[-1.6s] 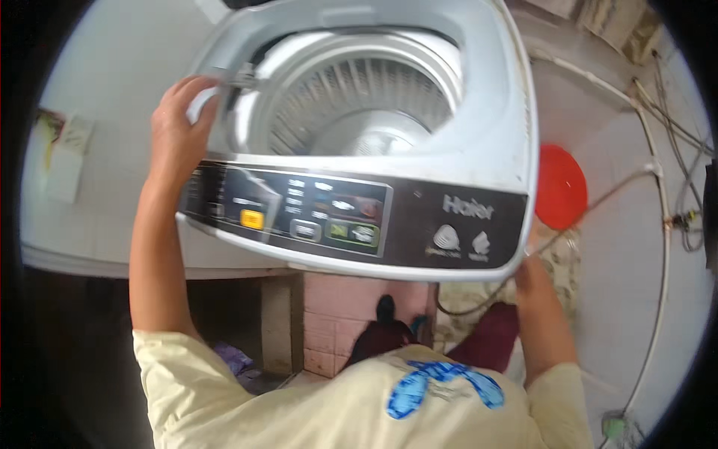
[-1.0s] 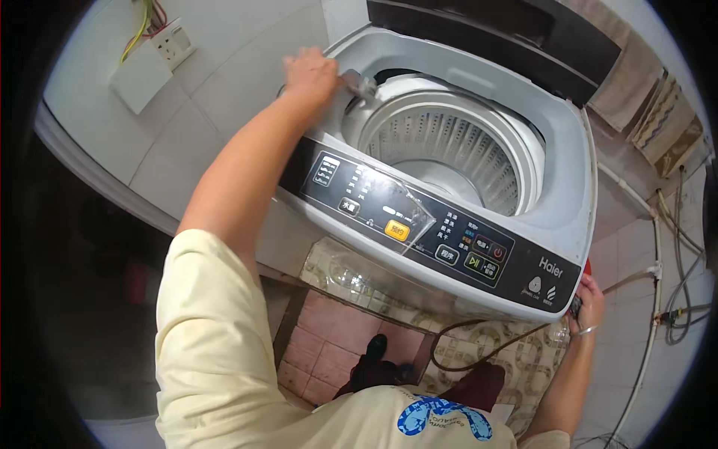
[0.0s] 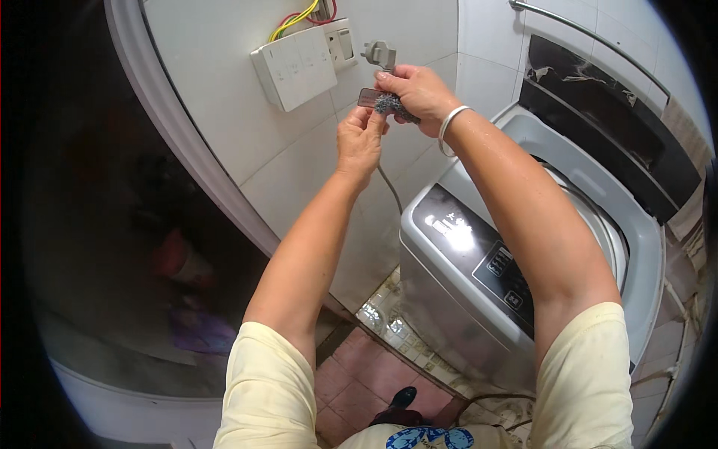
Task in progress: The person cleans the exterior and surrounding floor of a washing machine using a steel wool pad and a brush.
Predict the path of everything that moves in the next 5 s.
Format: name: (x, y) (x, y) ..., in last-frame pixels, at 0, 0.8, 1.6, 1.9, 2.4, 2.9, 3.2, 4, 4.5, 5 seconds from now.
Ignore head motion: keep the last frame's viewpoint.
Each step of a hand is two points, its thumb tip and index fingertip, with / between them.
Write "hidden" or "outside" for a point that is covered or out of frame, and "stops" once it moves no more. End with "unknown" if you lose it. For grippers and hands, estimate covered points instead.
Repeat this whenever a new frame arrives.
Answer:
gray Haier top-load washing machine: (516, 258) (516, 258) (516, 258) (516, 258) (516, 258) (516, 258) (535, 249) (518, 269) (534, 264) (529, 272)
gray power plug with cord: (380, 54) (350, 59) (348, 60) (340, 60) (340, 57) (327, 69) stops
steel wool pad: (388, 106) (354, 103) (351, 112) (346, 110) (346, 110) (599, 163) (667, 341) (661, 227) (659, 242) hidden
left hand: (384, 111)/(385, 111) (225, 246)/(221, 232) (226, 281)/(223, 269) (226, 287)/(223, 274) (227, 300)/(223, 285) (488, 347)/(500, 321) (584, 345)/(592, 306) (573, 346)/(573, 313) (574, 349)/(552, 328) (559, 404)/(526, 411)
right hand: (375, 76)/(377, 89) (352, 68)/(357, 80) (347, 69)/(358, 81) (338, 66)/(353, 82) (334, 62)/(348, 79) (607, 129)/(595, 124) (674, 323)/(673, 319) (664, 212)/(662, 192) (654, 234)/(645, 202) (650, 219)/(637, 207)

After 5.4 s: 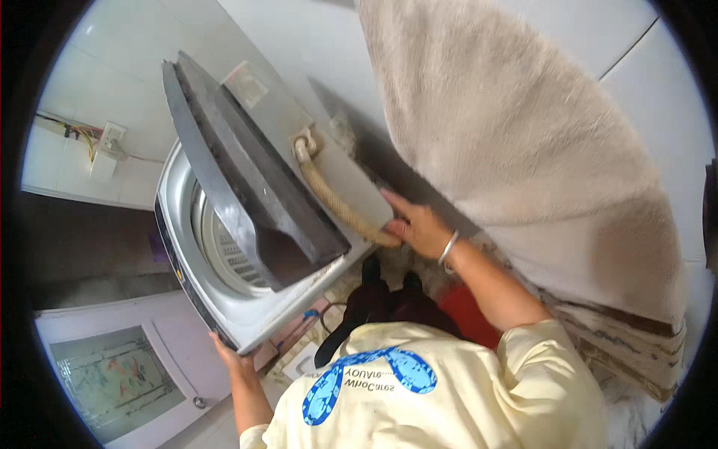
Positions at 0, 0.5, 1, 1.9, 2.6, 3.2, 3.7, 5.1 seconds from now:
gray Haier top-load washing machine: (264, 219) (268, 213) (273, 219) (285, 199) (294, 199) (285, 203) (285, 205) (267, 218)
left hand: (210, 336)/(225, 325) (209, 338)/(224, 329) (207, 325)/(222, 316) (188, 272)/(190, 265) (154, 226)/(167, 214) (155, 211)/(164, 207) (156, 211)/(164, 206) (220, 324)/(216, 324)
right hand: (385, 226)/(384, 192) (385, 198)/(383, 172) (381, 179)/(380, 171) (458, 144)/(457, 135) (475, 141)/(474, 132) (470, 180)/(472, 170) (475, 182)/(476, 173) (369, 178)/(368, 177)

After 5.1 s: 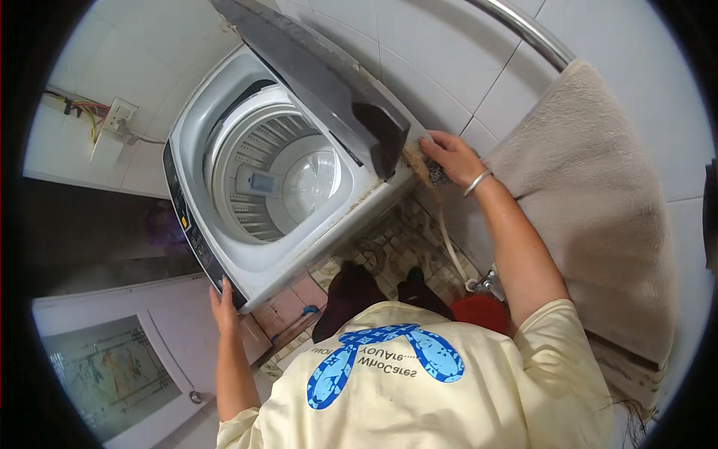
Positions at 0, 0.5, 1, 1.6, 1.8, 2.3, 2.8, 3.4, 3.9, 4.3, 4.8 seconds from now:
gray Haier top-load washing machine: (292, 174) (287, 166) (290, 174) (288, 164) (284, 166) (280, 176) (276, 175) (278, 169) stops
steel wool pad: (435, 172) (433, 189) (441, 163) (450, 132) (442, 156) (391, 110) (383, 91) (393, 114) (393, 95) (478, 195) (318, 44)
black folding washing machine lid: (320, 84) (320, 84) (320, 84) (320, 84) (320, 84) (320, 84) (320, 84) (291, 84) (290, 122) (297, 119) (297, 119)
left hand: (224, 277)/(217, 279) (215, 286)/(229, 280) (215, 288)/(227, 284) (217, 274)/(229, 277) (214, 282)/(227, 283) (216, 282)/(230, 282) (210, 283)/(224, 282) (328, 60)/(246, 40) (257, 165)/(226, 150) (246, 191)/(233, 164) (229, 237)/(220, 215)
right hand: (422, 141)/(415, 143) (418, 159)/(422, 136) (424, 150)/(423, 128) (438, 132)/(443, 123) (454, 143)/(449, 133) (393, 113)/(392, 109) (387, 103)/(388, 97) (396, 119)/(396, 111) (398, 101)/(393, 93) (474, 178)/(467, 167) (324, 42)/(319, 42)

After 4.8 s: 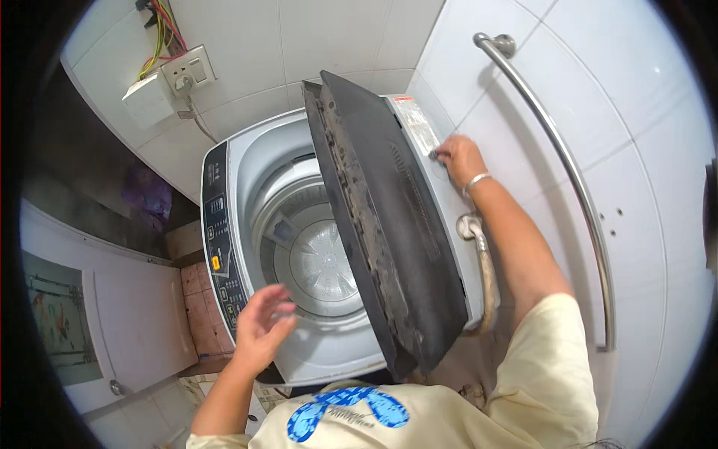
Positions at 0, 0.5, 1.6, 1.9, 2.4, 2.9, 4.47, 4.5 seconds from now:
steel wool pad: (435, 155) (436, 182) (441, 171) (446, 188) (456, 185) (461, 190) (474, 237) (473, 236)
left hand: (297, 323)/(285, 289) (289, 325)/(283, 303) (290, 337)/(287, 321) (282, 340)/(280, 323) (272, 342)/(271, 326) (267, 344)/(266, 327) (288, 339)/(288, 325) (294, 338)/(295, 323)
right hand: (441, 157)/(436, 153) (441, 175)/(442, 176) (454, 182)/(440, 163) (455, 199)/(457, 188) (456, 193)/(467, 188) (463, 201)/(473, 194) (483, 240)/(484, 236) (483, 241)/(484, 236)

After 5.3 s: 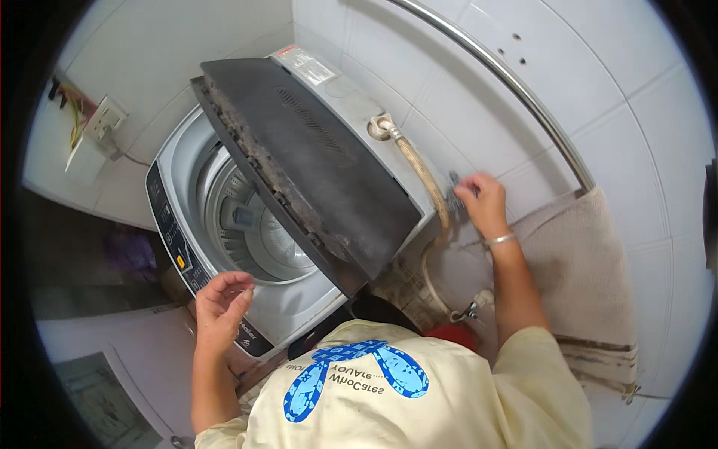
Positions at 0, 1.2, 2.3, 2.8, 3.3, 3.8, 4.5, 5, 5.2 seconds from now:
steel wool pad: (458, 189) (427, 203) (443, 194) (427, 229) (408, 162) (436, 147) (415, 148) (399, 151) (435, 203)
beige water inlet hose: (435, 193) (441, 197) (442, 207) (428, 180) stops
left hand: (251, 294)/(248, 279) (423, 185)/(421, 179) (415, 187)/(430, 174) (348, 202)/(356, 175) (269, 252)/(265, 232) (237, 261)/(232, 244) (247, 261)/(245, 245) (237, 259)/(236, 244) (233, 269)/(231, 254)
right hand: (455, 190)/(460, 187) (437, 221)/(430, 206) (449, 196)/(452, 191) (435, 236)/(438, 229) (415, 151)/(414, 148) (440, 151)/(444, 148) (424, 150)/(432, 152) (405, 154)/(414, 147) (426, 199)/(437, 188)

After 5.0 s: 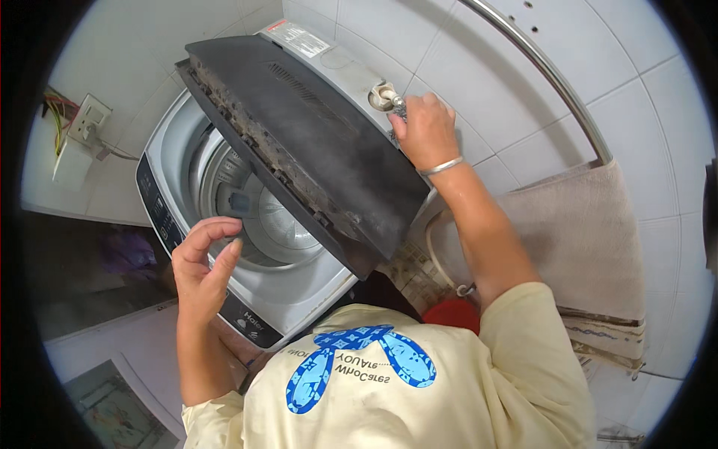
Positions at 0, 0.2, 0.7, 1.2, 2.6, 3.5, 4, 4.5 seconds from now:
steel wool pad: (399, 121) (440, 174) (451, 192) (445, 185) (426, 185) (424, 230) (431, 220) (451, 183)
left hand: (237, 250)/(234, 234) (233, 262)/(230, 245) (230, 266)/(225, 250) (292, 274)/(288, 249) (316, 294)/(311, 274) (317, 302)/(310, 280) (320, 299)/(307, 277) (323, 301)/(312, 283)
right hand: (406, 124)/(415, 117) (431, 170)/(441, 159) (443, 192)/(454, 171) (442, 196)/(457, 177) (441, 193)/(445, 179) (426, 228)/(426, 218) (433, 222)/(432, 214) (451, 196)/(451, 189)

